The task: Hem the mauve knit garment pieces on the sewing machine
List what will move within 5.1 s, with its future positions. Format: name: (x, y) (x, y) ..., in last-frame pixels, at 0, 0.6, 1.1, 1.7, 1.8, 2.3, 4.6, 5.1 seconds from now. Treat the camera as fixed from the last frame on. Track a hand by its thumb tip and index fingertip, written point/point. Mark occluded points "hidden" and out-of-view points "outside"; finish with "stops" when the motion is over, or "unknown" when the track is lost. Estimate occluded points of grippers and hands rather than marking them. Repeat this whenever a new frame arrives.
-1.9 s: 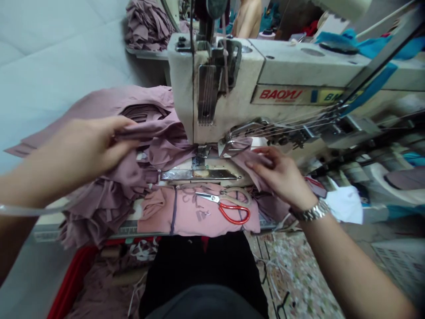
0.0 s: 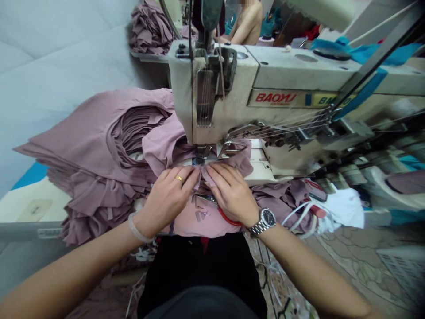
mauve knit garment piece: hidden hidden hidden hidden hidden hidden (170, 142) (170, 151)
left hand: (190, 184)/(199, 171) (192, 184)/(200, 170) (192, 183)/(200, 169) (192, 183)/(199, 174) (192, 183)/(199, 176) (190, 176)/(198, 167) (140, 140)/(136, 138) unknown
right hand: (211, 184)/(205, 168) (209, 186)/(202, 174) (206, 184)/(201, 169) (205, 180)/(199, 172) (205, 181)/(200, 174) (206, 173)/(199, 165) (244, 172)/(248, 156) (272, 174)/(262, 162)

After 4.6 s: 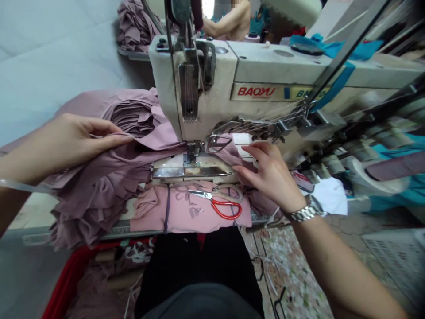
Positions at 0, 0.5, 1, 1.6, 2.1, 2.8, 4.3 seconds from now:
mauve knit garment piece: (159, 140) (161, 149) (163, 148) (158, 150) stops
right hand: (234, 167)/(238, 152) (261, 167)/(251, 156) (213, 179)/(207, 177) (206, 182)/(198, 169) (197, 182)/(194, 165) (194, 176)/(192, 161) (197, 170)/(190, 163)

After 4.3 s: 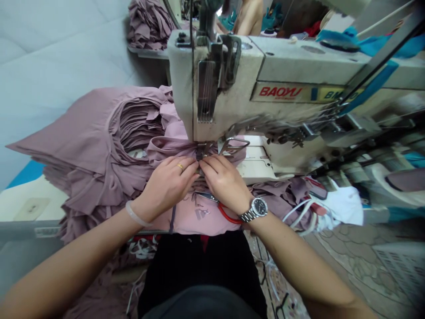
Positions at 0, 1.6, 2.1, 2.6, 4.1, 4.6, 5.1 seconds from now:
mauve knit garment piece: (166, 148) (171, 155) hidden hidden hidden hidden hidden
mauve knit garment piece: hidden (159, 135) (172, 142) (164, 137) (163, 146) stops
right hand: (205, 172)/(198, 164) (259, 169)/(255, 165) (292, 173)/(279, 169) (269, 176)/(256, 174) (203, 184)/(199, 168) (203, 182)/(200, 167) (203, 178)/(199, 163)

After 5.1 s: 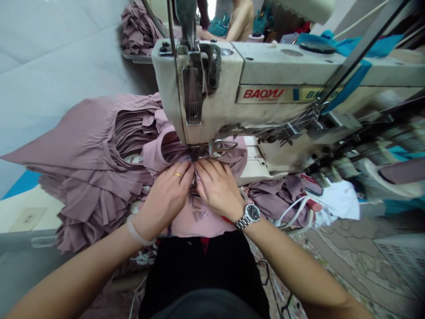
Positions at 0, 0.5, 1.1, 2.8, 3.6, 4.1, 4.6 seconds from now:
mauve knit garment piece: (157, 149) (157, 149) (157, 147) (168, 139) hidden hidden hidden
right hand: (198, 180)/(194, 165) (198, 179)/(194, 171) (205, 172)/(196, 166) unknown

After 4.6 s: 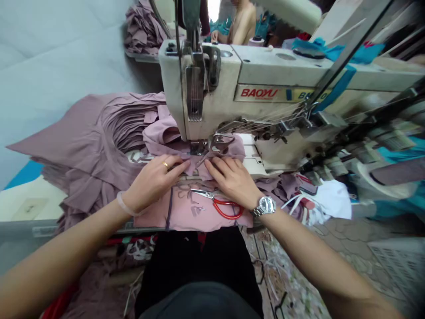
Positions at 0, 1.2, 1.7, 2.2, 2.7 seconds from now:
right hand: (210, 179)/(204, 163) (199, 182)/(196, 167) (199, 181)/(195, 166) (197, 176)/(194, 161) (198, 174)/(192, 169)

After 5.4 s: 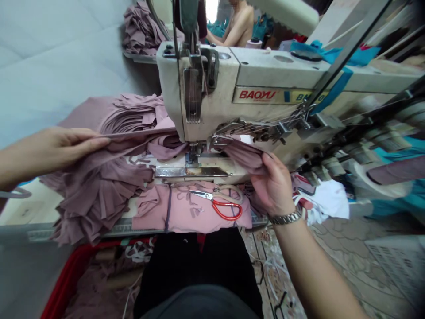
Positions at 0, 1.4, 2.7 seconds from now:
mauve knit garment piece: (139, 139) (158, 139) (159, 140)
left hand: (106, 142)/(100, 142) (187, 182)/(194, 168) (185, 181)/(192, 173)
right hand: (263, 154)/(261, 154) (201, 183)/(195, 166) (198, 178)/(193, 172)

